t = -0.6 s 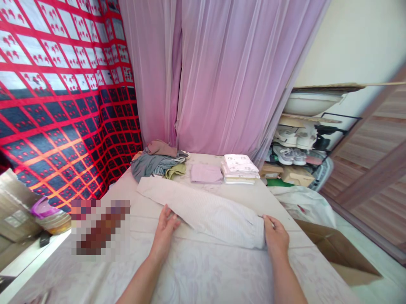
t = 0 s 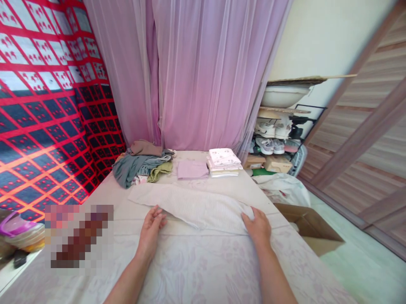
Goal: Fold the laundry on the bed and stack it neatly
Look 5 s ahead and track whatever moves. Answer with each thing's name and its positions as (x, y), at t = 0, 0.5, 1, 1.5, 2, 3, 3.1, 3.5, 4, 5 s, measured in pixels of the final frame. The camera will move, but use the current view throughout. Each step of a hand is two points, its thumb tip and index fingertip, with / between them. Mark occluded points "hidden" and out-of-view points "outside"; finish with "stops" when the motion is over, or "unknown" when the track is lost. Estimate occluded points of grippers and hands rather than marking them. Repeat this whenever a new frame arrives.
white ribbed pants: (193, 208) (202, 209) (210, 219) (206, 218) (195, 168) (202, 216) (202, 214) (201, 216) (206, 213) (206, 213)
left hand: (161, 214)/(159, 207) (178, 197)/(178, 187) (177, 211)/(173, 216) (171, 191)/(168, 190) (140, 155)/(141, 156) (140, 197)/(141, 196) (138, 183)/(139, 184) (147, 191)/(152, 183) (153, 198)/(155, 198) (151, 185)/(152, 178)
right hand: (244, 213)/(250, 208) (254, 234)/(246, 221) (252, 215)/(257, 214) (247, 215)/(249, 205) (247, 177)/(250, 170) (242, 198)/(244, 188) (246, 196)/(249, 187) (244, 199)/(250, 195) (253, 204)/(259, 196) (248, 193)/(251, 187)

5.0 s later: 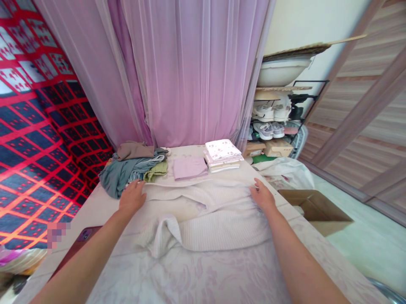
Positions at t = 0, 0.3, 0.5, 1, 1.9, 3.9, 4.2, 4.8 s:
white ribbed pants: (208, 215) (208, 214) (208, 213) (208, 215) (205, 202) (206, 175) (200, 195) (201, 213)
left hand: (144, 191)/(145, 183) (161, 224)/(163, 205) (165, 237)/(168, 217) (157, 229)/(157, 232) (156, 187)/(161, 184) (127, 184)/(129, 179) (114, 196)/(116, 196) (142, 205)/(145, 200)
right hand: (252, 186)/(254, 179) (264, 209)/(257, 205) (273, 233)/(258, 220) (273, 214)/(265, 210) (249, 194)/(250, 196) (283, 160)/(279, 158) (277, 175)/(275, 178) (248, 188)/(243, 187)

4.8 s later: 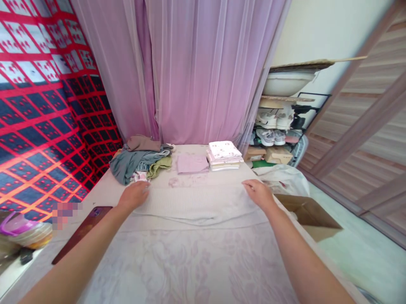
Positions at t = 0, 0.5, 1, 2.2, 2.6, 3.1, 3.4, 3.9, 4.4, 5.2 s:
left hand: (148, 192)/(150, 189) (194, 220)/(197, 214) (206, 214)/(209, 212) (208, 212)/(209, 211) (206, 207)/(206, 206) (217, 222)/(212, 217) (214, 232)/(216, 223) (218, 228)/(216, 225) (216, 225)/(217, 228) (215, 230)/(215, 234)
right hand: (245, 187)/(240, 186) (218, 211)/(216, 215) (219, 209)/(215, 212) (227, 211)/(222, 208) (220, 209)/(217, 210) (221, 208)/(216, 207) (226, 207)/(219, 204) (257, 205)/(256, 199) (252, 194)/(257, 200) (264, 203)/(264, 202)

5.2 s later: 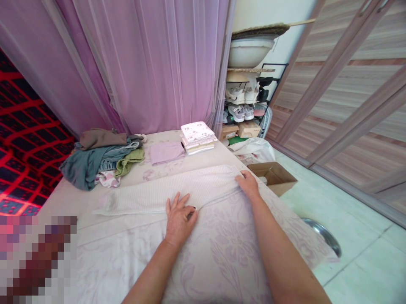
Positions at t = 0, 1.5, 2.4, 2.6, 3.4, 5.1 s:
white ribbed pants: (176, 191) (176, 195) (178, 198) (177, 197) (177, 199) (171, 174)
left hand: (195, 212)/(196, 214) (189, 210)/(191, 208) (110, 206)/(106, 203) (115, 207)/(113, 199) (104, 201)/(102, 194) unknown
right hand: (237, 176)/(237, 175) (212, 182)/(211, 173) (204, 193)/(203, 184) (203, 193)/(203, 185) (204, 194)/(203, 185) (234, 165)/(228, 162)

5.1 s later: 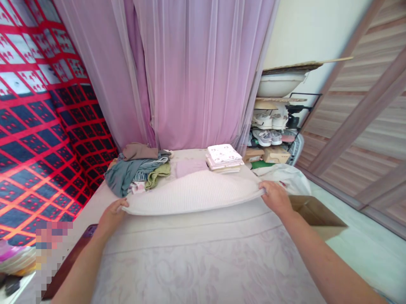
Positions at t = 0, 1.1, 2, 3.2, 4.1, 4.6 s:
white ribbed pants: (195, 193) (200, 207) (202, 207) (195, 206) (195, 210) (195, 210)
right hand: (266, 194)/(258, 189) (236, 218)/(231, 217) (239, 216)/(235, 216) (265, 203)/(265, 196) (231, 196)/(231, 187) (227, 203)/(228, 194)

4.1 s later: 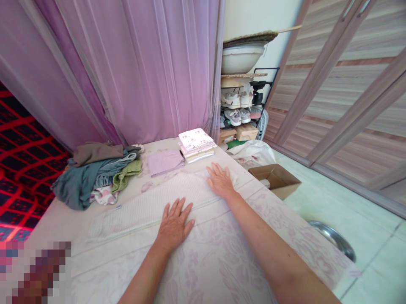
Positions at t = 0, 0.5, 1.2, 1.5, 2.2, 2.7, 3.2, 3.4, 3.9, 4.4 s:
left hand: (193, 221)/(192, 205) (196, 222)/(193, 206) (102, 235)/(100, 226) (105, 235)/(99, 224) (111, 232)/(110, 223) (106, 236)/(104, 228) (98, 235)/(102, 228) (97, 235)/(97, 226) (121, 232)/(120, 220) (119, 232)/(120, 220)
right hand: (206, 181)/(206, 172) (204, 188)/(205, 179) (207, 189)/(208, 183) (206, 190)/(208, 184) (147, 213)/(148, 202) (150, 210)/(151, 199) unknown

